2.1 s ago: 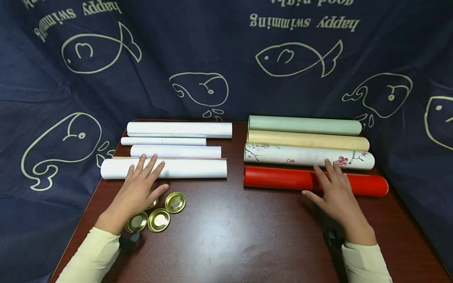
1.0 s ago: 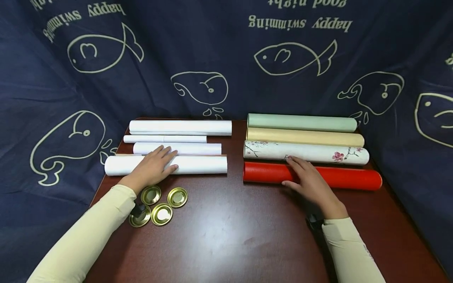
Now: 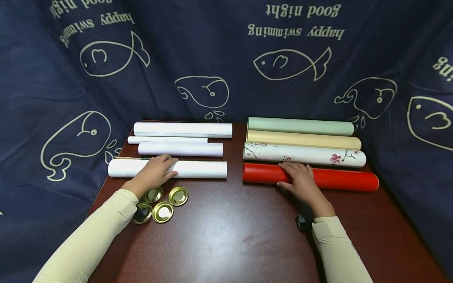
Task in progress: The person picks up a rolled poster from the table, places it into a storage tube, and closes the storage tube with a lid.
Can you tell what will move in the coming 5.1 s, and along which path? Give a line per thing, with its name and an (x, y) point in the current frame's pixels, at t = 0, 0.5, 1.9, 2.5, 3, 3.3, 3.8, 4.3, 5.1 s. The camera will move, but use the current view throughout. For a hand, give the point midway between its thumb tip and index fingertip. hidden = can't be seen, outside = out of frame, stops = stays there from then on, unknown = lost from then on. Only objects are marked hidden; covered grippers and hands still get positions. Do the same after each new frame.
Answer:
large white rolled poster: (168, 169) (167, 170) (166, 171) (166, 169) (168, 171) (172, 174) (181, 176) (189, 175) (205, 177)
red storage tube: (310, 178) (310, 178) (309, 177) (310, 178) (309, 181) (308, 182) (307, 184) (306, 185) (301, 185)
left hand: (182, 166) (179, 169) (179, 173) (179, 169) (179, 171) (183, 174) (195, 176) (207, 175) (225, 179)
right hand: (284, 174) (282, 174) (282, 174) (283, 177) (284, 179) (284, 181) (282, 183) (282, 183) (275, 185)

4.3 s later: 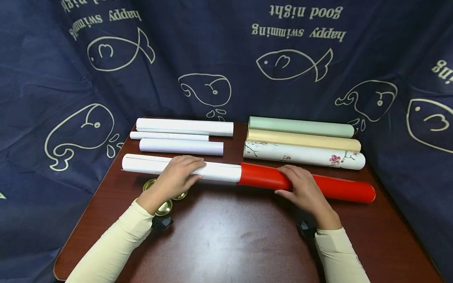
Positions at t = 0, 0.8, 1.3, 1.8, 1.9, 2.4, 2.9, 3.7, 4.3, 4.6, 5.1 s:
large white rolled poster: (190, 169) (206, 172) (210, 174) (209, 174) (209, 174) (210, 175) (213, 174) (216, 177) (218, 177) stops
red storage tube: (306, 184) (300, 184) (298, 185) (299, 185) (299, 185) (299, 185) (299, 185) stops
left hand: (208, 171) (225, 175) (224, 177) (194, 173) (191, 173) (188, 172) (195, 174) (214, 178) (224, 179) (227, 179) (231, 179)

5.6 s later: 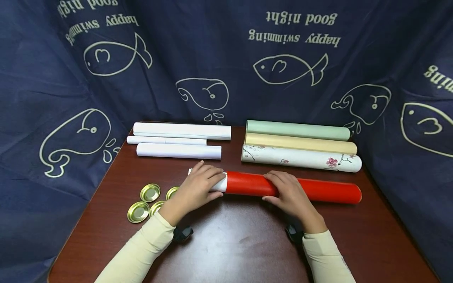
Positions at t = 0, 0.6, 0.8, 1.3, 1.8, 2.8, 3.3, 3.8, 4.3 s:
large white rolled poster: (219, 183) (210, 182) (210, 182) (213, 182) (217, 183) (219, 184) (222, 185) (225, 185) hidden
left hand: (227, 185) (205, 180) (204, 181) (212, 182) (221, 184) (216, 184) (223, 185) (229, 186) (230, 185)

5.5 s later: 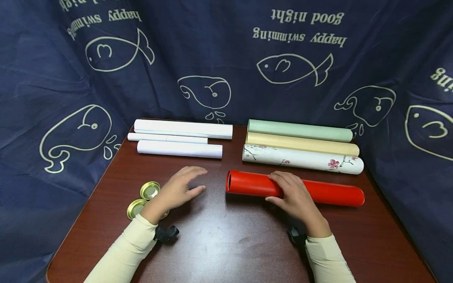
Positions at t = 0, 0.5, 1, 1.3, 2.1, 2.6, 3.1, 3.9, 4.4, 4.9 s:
red storage tube: (294, 189) (295, 189) (295, 189) (294, 189) (290, 188) (289, 188) (288, 188) (288, 188) (292, 186) (305, 178)
gold metal lid: (176, 193) (176, 193) (178, 193) (182, 190) (207, 180) (218, 179) (220, 181) (222, 181) (226, 184) (241, 172)
left hand: (210, 180) (192, 193) (189, 195) (193, 192) (217, 180) (227, 179) (229, 181) (228, 181) (228, 184) (201, 179)

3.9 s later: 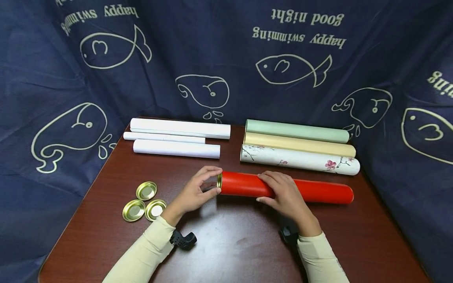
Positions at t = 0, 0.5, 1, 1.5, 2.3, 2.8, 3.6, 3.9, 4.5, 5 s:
red storage tube: (286, 189) (290, 187) (303, 179) stops
gold metal lid: (220, 182) (224, 185) (239, 173) stops
left hand: (226, 182) (226, 184) (199, 179) (181, 171) (177, 157) (180, 148) (185, 147) (185, 147) (184, 150) (187, 153)
right hand: (263, 188) (266, 188) (277, 176) (280, 169) (289, 158) (285, 156) (283, 156) (283, 156) (282, 156) (279, 156)

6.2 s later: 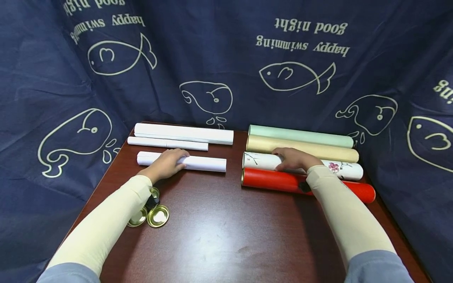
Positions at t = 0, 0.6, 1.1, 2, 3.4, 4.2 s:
white floral storage tube: (302, 166) (304, 164) (301, 158) (302, 152) (313, 184) (302, 185)
right hand: (277, 163) (279, 160) (279, 153) (280, 146) (286, 172) (276, 179)

